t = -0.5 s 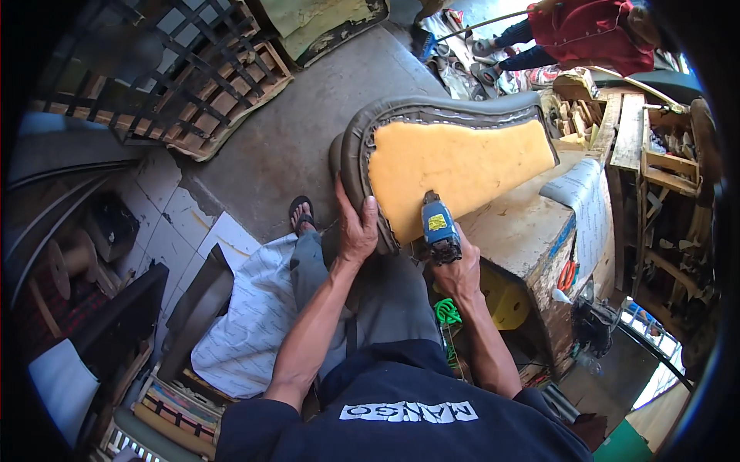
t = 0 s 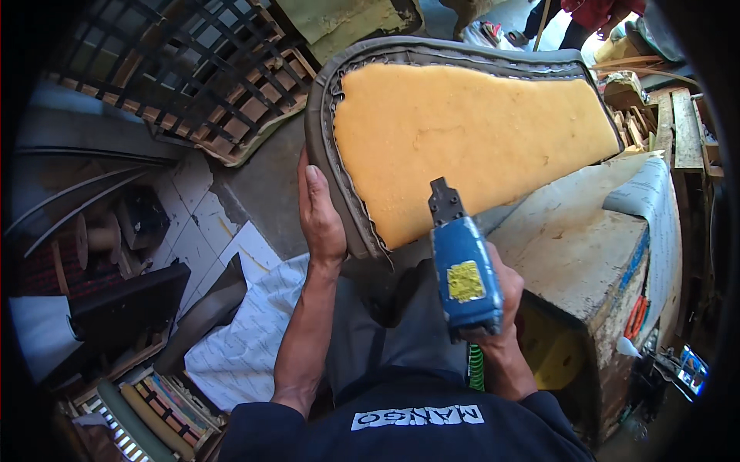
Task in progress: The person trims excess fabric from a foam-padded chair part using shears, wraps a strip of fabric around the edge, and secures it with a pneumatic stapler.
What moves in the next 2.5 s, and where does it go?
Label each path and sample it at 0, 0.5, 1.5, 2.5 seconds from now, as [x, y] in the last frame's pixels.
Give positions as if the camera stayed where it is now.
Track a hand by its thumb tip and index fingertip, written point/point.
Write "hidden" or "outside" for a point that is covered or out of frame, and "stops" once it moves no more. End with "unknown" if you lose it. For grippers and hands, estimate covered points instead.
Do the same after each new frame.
foam-padded chair part: [457, 136] [438, 182] [439, 168] [452, 162]
blue pneumatic stapler: [465, 271] [467, 231] [480, 232] [416, 276]
left hand: [306, 169]/[319, 138] [378, 254]/[356, 237] [375, 232]/[371, 234] [376, 222]/[366, 230]
right hand: [445, 270]/[456, 244] [441, 247]/[462, 221] [439, 247]/[462, 214] [427, 268]/[419, 255]

